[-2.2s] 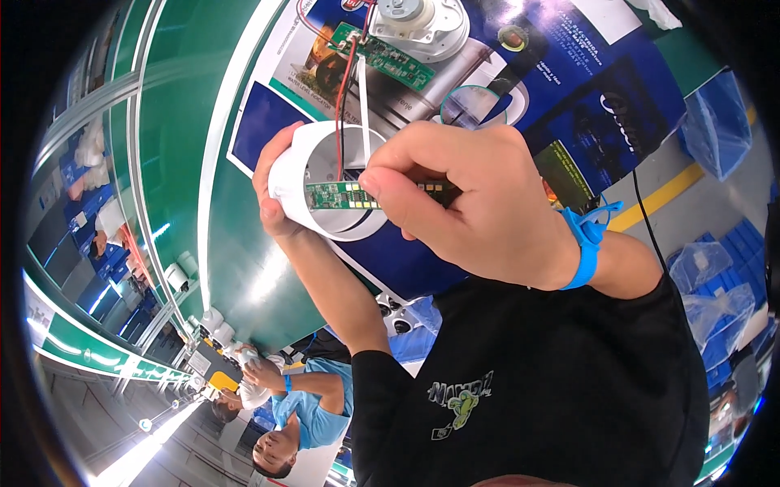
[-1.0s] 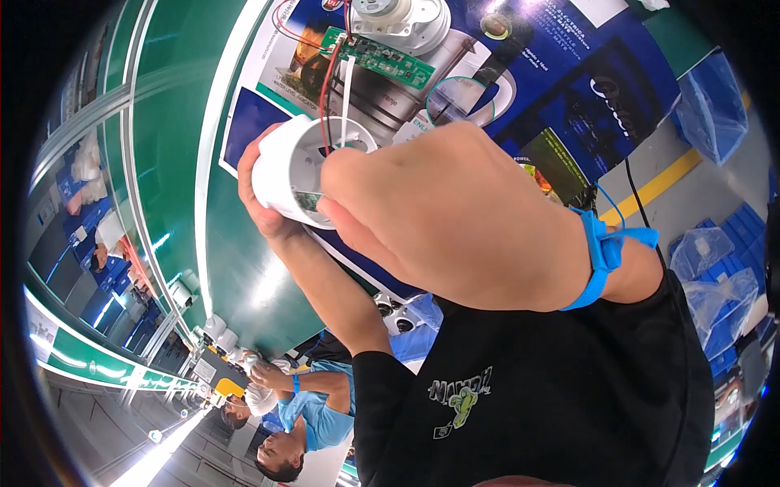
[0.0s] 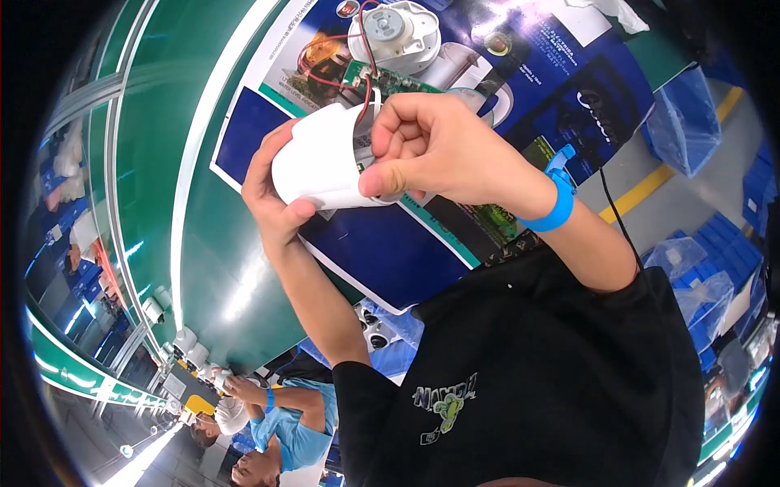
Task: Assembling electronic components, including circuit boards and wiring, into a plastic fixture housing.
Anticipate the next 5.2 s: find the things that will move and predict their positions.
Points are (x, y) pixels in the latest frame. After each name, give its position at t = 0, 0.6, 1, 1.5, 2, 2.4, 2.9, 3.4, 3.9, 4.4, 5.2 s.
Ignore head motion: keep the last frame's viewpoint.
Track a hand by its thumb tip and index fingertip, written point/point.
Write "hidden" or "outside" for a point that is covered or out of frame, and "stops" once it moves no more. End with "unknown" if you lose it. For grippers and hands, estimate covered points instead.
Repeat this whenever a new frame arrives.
white cylindrical plastic housing: (329, 158) (328, 137) (327, 131) (324, 127) (307, 115) (322, 130) (328, 117) (331, 119) (337, 118) (325, 128) (325, 128)
narrow green LED circuit board: (363, 164) (364, 148) hidden hidden hidden hidden hidden hidden hidden hidden hidden
green control circuit board: (390, 83) (390, 83) (390, 83) (398, 61) (412, 83) (409, 87) (416, 85) (398, 91) (394, 95) (363, 116) (362, 120)
white motor and gearbox assembly: (395, 37) (395, 37) (395, 37) (395, 37) (395, 37) (395, 37) (395, 37) (395, 37) (395, 37) (397, 40) (404, 60)
left hand: (316, 207)/(287, 124) (314, 183)/(290, 111) (320, 173)/(286, 110) (277, 163)/(269, 109) (280, 160)/(249, 114) (294, 176)/(252, 112) (299, 155)/(269, 104) (282, 147)/(274, 106) (271, 140)/(285, 106) (250, 137)/(275, 110) (260, 129)/(277, 112)
right hand: (364, 181)/(383, 156) (361, 135)/(366, 146) (351, 130)/(379, 142) (404, 86)/(413, 66) (432, 88)/(423, 80) (431, 89)/(417, 81) (432, 87)/(422, 79) (400, 97)/(399, 99) (412, 68)/(398, 108) (371, 97)/(379, 127) (380, 122)/(372, 131)

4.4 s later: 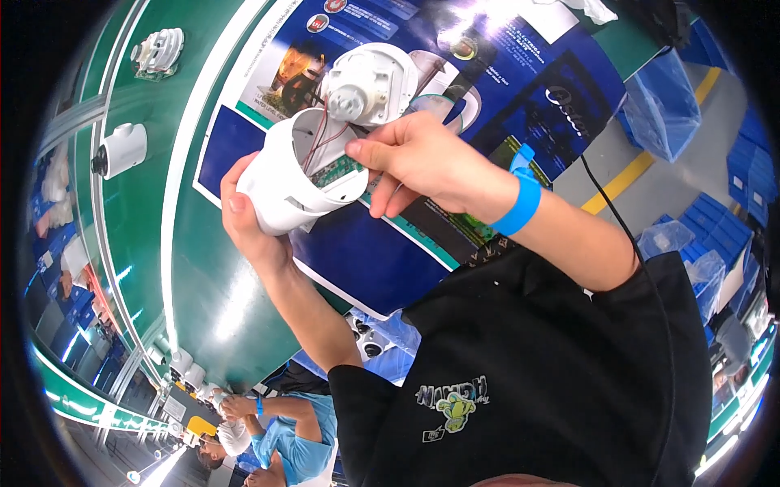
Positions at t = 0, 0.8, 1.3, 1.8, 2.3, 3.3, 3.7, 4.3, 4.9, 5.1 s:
white cylindrical plastic housing: (301, 173) (301, 174) (304, 148) (298, 149) (287, 156) (291, 151) (287, 154) (258, 171) (260, 179) (273, 183)
green control circuit board: (339, 169) (338, 167) (340, 153) (329, 156) hidden hidden hidden hidden hidden hidden
white motor and gearbox assembly: (369, 85) (378, 101) (388, 91) (370, 98) (309, 148) (322, 140) (323, 150) (294, 167) (261, 218) (308, 163)
left hand: (227, 195)/(249, 154) (235, 187)/(251, 156) (227, 146)/(263, 129) (232, 150)/(264, 132) (221, 158)/(259, 134) (220, 160)/(261, 132) (216, 178)/(242, 138) (216, 217)/(216, 161) (203, 227)/(217, 158) (205, 214)/(232, 145)
right hand: (345, 145)/(356, 174) (356, 168)/(349, 173) (456, 102)/(451, 53) (417, 126)/(345, 65) (358, 171)/(311, 72) (293, 134)/(343, 44) (245, 116)/(342, 86) (211, 132)/(304, 125) (225, 244)/(298, 116) (348, 257)/(175, 219)

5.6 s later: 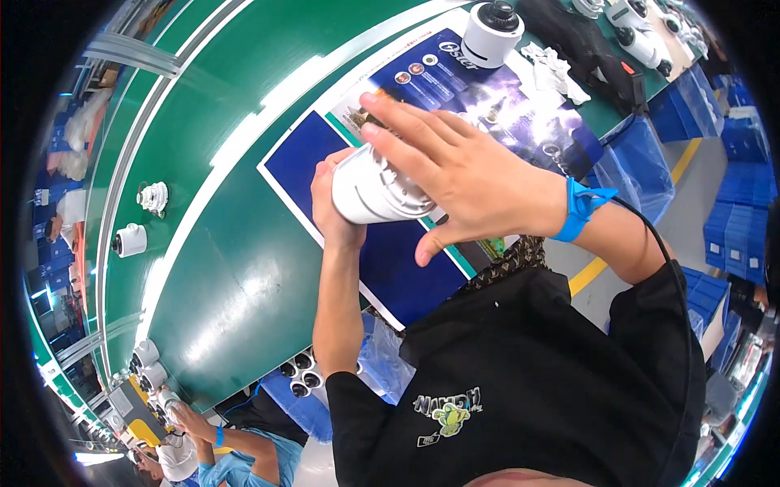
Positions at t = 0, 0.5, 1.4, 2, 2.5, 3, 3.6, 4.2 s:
white cylindrical plastic housing: (372, 186) (413, 170) (363, 170) (339, 157) (310, 141) (204, 122) (199, 139) (199, 139)
white motor and gearbox assembly: (408, 183) (431, 151) hidden hidden hidden hidden hidden hidden
white cylindrical plastic housing: hidden hidden hidden hidden outside outside outside (327, 61)
left hand: (310, 164)/(354, 148) (336, 156)/(370, 144) (329, 150)/(320, 116) (383, 103)/(373, 85) (365, 79)/(325, 62) (234, 65)/(209, 63) (282, 10)/outside (284, 142)/(252, 140)
right hand: (427, 249)/(361, 130) (426, 124)/(378, 98) (370, 202)/(359, 110) (370, 158)/(361, 109) (376, 143)/(376, 92) (373, 166)/(364, 156) (376, 184)/(367, 167) (384, 155)/(376, 130)

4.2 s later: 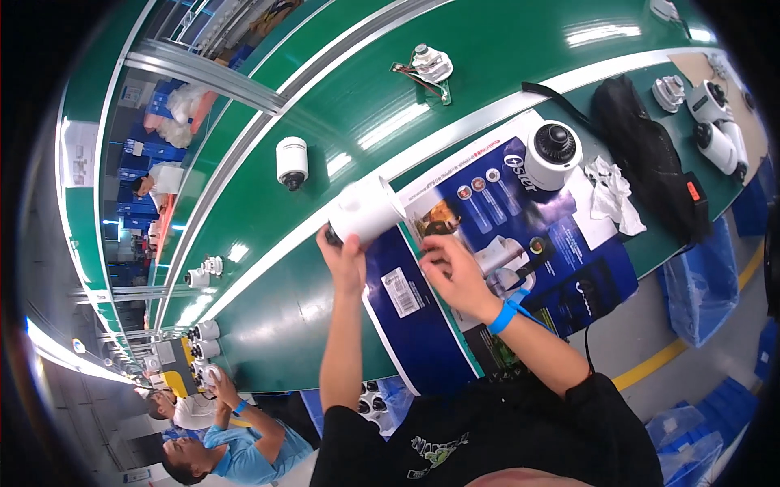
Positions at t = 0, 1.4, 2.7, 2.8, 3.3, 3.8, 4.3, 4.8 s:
white cylindrical plastic housing: (364, 212) (400, 241) (397, 296) (402, 294) (402, 297) (402, 297) (403, 295) (408, 299)
white motor and gearbox assembly: (430, 65) (384, 89) (491, 219) (491, 219) (491, 219) (470, 236) stops
narrow green LED circuit board: (444, 94) (444, 94) (494, 237) (493, 229) (483, 252) (467, 276) (460, 276) (464, 286)
left hand: (349, 234)/(325, 219) (415, 266)/(376, 233) (406, 282)/(359, 247) (410, 282)/(361, 249) (416, 293)/(367, 258) (418, 297)/(370, 261) (420, 300)/(371, 264) (396, 299)/(384, 253)
right hand: (425, 268)/(423, 244) (386, 104)/(408, 64) (501, 274)/(498, 267) (499, 265)/(496, 259) (491, 269)/(483, 264) (477, 285)/(467, 277) (471, 283)/(462, 272) (469, 291)/(466, 283)

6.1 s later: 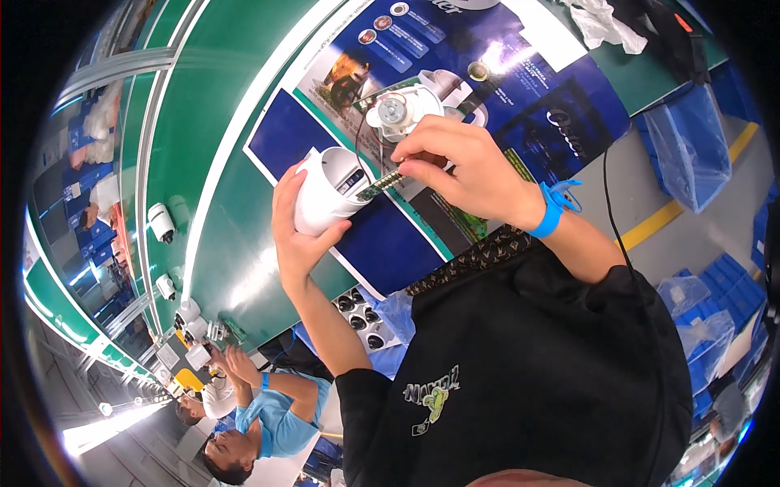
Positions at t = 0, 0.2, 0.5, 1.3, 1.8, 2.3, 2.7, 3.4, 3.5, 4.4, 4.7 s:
white cylindrical plastic housing: (331, 191) (335, 187) (337, 185) (341, 158) (337, 163) (329, 172) (335, 191) (328, 195) (328, 195) (344, 221) (343, 219)
white motor and gearbox assembly: (405, 113) (405, 113) (414, 113) (456, 89) (440, 92) stops
narrow green LED circuit board: (388, 181) (390, 177) (387, 163) (387, 163) (377, 166) (375, 177) (371, 195) (362, 210) (360, 210) (377, 194) (366, 206)
green control circuit board: (384, 94) (384, 94) (384, 94) (408, 85) (386, 77) stops
left hand: (349, 223)/(306, 171) (352, 217)/(311, 165) (360, 216)/(325, 160) (379, 168)/(347, 141) (361, 177)/(336, 139) (355, 213)/(319, 144) (338, 221)/(316, 159) (337, 228)/(309, 161) (337, 228)/(310, 161) (375, 235)/(305, 202) (378, 226)/(308, 201)
right hand: (405, 170)/(398, 155) (437, 176)/(413, 159) (447, 140)/(444, 65) (488, 103)/(408, 39) (422, 180)/(405, 153) (408, 169)/(400, 158) (410, 194)/(406, 183) (413, 216)/(393, 205) (412, 220)/(391, 207) (409, 198)/(398, 184) (400, 207)/(386, 196)

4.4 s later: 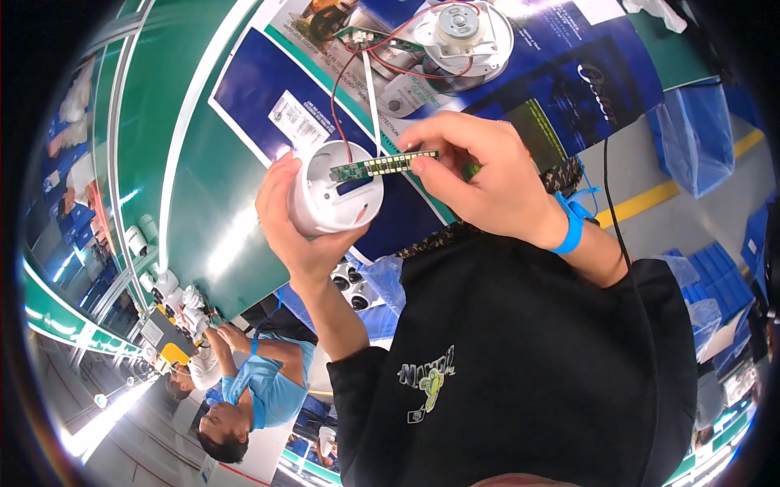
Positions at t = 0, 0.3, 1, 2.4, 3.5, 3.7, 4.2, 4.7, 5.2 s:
white cylindrical plastic housing: (336, 189) (336, 188) (331, 180) (352, 149) (347, 94) (356, 83) (367, 74) (366, 66) (378, 52)
white motor and gearbox assembly: (467, 39) (467, 39) (467, 39) (467, 39) (467, 39) (467, 39) outside outside outside
narrow green LED circuit board: (383, 166) (370, 183) (369, 192) (360, 164) hidden hidden hidden hidden hidden
green control circuit board: (380, 40) (380, 40) (380, 40) (380, 40) (449, 75) (446, 79) (456, 75) (445, 66) (434, 54)
left hand: (372, 202)/(289, 170) (376, 192)/(293, 171) (376, 179)/(283, 178) (398, 159)/(334, 135) (387, 111)/(321, 64) (397, 105)/(336, 50) (388, 104)/(355, 30) (387, 99)/(359, 19) (396, 89)/(368, 7)
right hand: (419, 166)/(407, 150) (409, 178)/(392, 165) (402, 195)/(391, 181) (362, 173)/(382, 170) (471, 88)/(483, 29) (469, 95)/(471, 41) (476, 83)/(473, 25) (468, 74)/(467, 22) (459, 60)/(480, 5)

